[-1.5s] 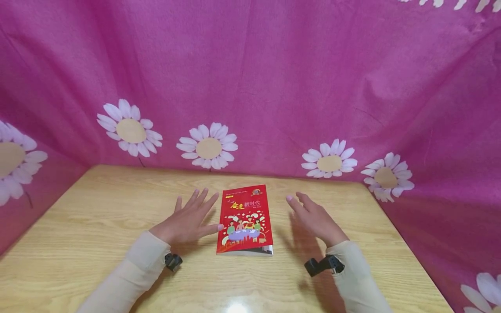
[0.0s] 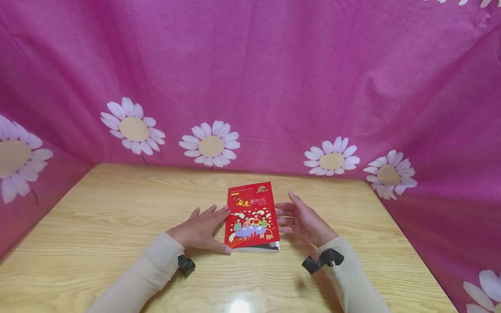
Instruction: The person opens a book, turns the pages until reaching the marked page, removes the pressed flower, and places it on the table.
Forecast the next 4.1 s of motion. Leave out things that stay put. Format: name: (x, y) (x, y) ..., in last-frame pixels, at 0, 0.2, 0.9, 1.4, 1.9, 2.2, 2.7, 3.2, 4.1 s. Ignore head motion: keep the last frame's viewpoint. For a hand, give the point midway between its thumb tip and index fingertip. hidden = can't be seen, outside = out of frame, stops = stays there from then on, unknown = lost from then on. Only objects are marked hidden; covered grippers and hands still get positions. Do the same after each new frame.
red paperback book: (252, 217) (252, 216) (252, 215) (248, 217) (240, 213) (233, 213) (233, 215) stops
right hand: (282, 198) (282, 197) (268, 197) (246, 204) (229, 210) (223, 219) unknown

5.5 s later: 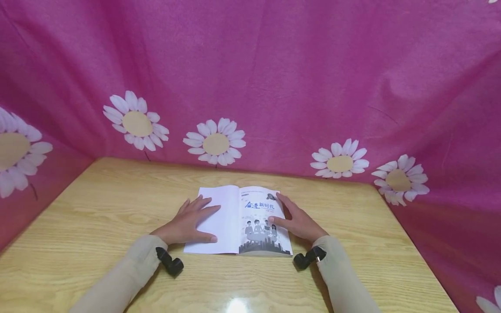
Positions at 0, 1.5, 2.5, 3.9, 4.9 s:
right hand: (275, 203) (266, 205) (239, 221) (233, 231) (269, 205)

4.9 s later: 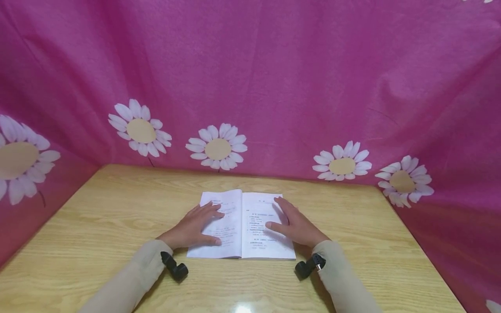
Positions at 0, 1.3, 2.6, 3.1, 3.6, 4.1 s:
left hand: (227, 225) (228, 224) (227, 218) (213, 195) (206, 191) (204, 189)
right hand: (271, 209) (278, 204) (268, 208) (248, 217) (238, 225) (235, 231)

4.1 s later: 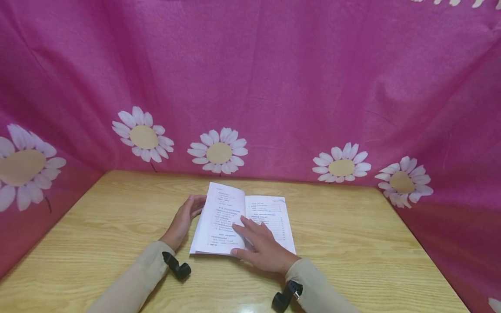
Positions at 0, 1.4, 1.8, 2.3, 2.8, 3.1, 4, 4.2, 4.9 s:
left hand: (206, 193) (229, 218) stops
right hand: (237, 234) (237, 233) (249, 220) (274, 206) (277, 207) (277, 210) (276, 208) (281, 201) (286, 200)

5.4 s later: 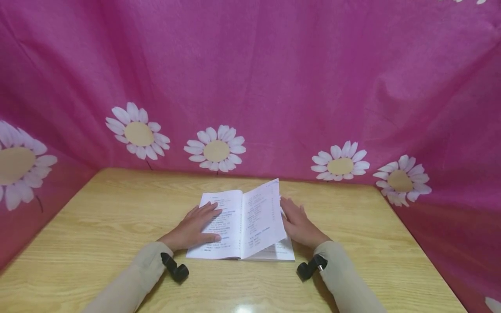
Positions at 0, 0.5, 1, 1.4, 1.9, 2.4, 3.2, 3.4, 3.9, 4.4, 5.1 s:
left hand: (227, 220) (226, 219) (219, 201) (210, 196) (208, 195) (206, 192) (220, 200) (226, 209) unknown
right hand: (278, 204) (259, 214) (246, 219) (239, 224) (235, 230) (233, 234) (232, 237) (232, 237) (237, 229) (258, 211) (276, 206)

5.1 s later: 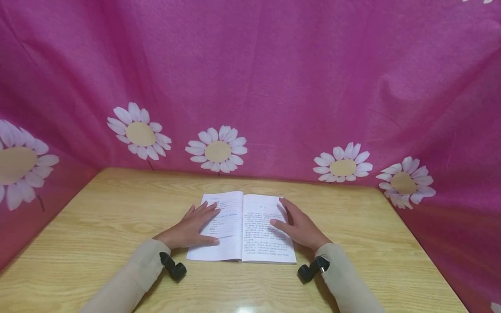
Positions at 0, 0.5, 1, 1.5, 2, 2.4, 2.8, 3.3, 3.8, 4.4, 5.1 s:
right hand: (277, 207) (278, 205) (276, 209) (275, 211) (275, 210) (279, 202) (283, 205) (283, 203) (285, 198) (267, 210) (250, 222)

